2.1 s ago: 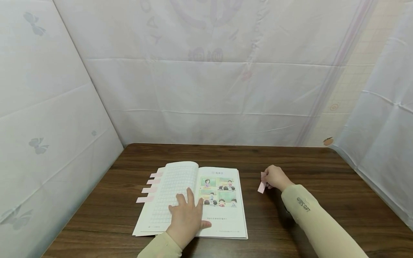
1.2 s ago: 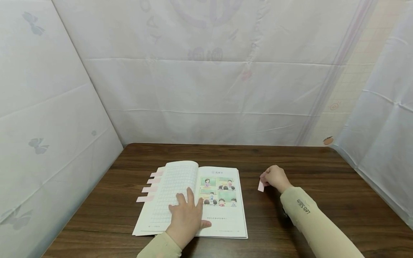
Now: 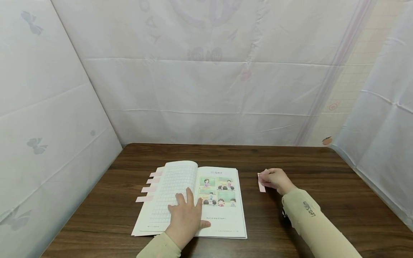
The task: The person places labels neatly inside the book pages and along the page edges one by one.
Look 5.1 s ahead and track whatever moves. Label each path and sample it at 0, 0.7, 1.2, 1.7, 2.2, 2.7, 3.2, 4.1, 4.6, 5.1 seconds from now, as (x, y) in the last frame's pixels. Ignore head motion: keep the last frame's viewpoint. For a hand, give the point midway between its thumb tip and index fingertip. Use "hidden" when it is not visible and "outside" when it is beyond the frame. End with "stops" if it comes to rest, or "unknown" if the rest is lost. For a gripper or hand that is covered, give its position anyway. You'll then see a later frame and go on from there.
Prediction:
pink label strip: (263, 173) (263, 173) (263, 174) (263, 173) (264, 173) (265, 173) (264, 173) (257, 173) (254, 173) (253, 175)

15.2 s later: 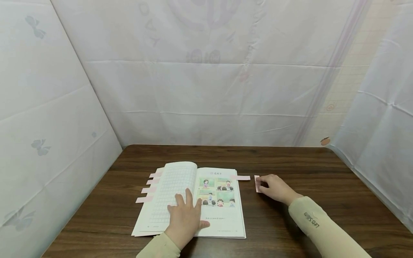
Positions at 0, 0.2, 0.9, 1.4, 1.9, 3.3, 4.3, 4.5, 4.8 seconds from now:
pink label strip: hidden hidden hidden hidden (259, 178) (261, 176) (264, 172) stops

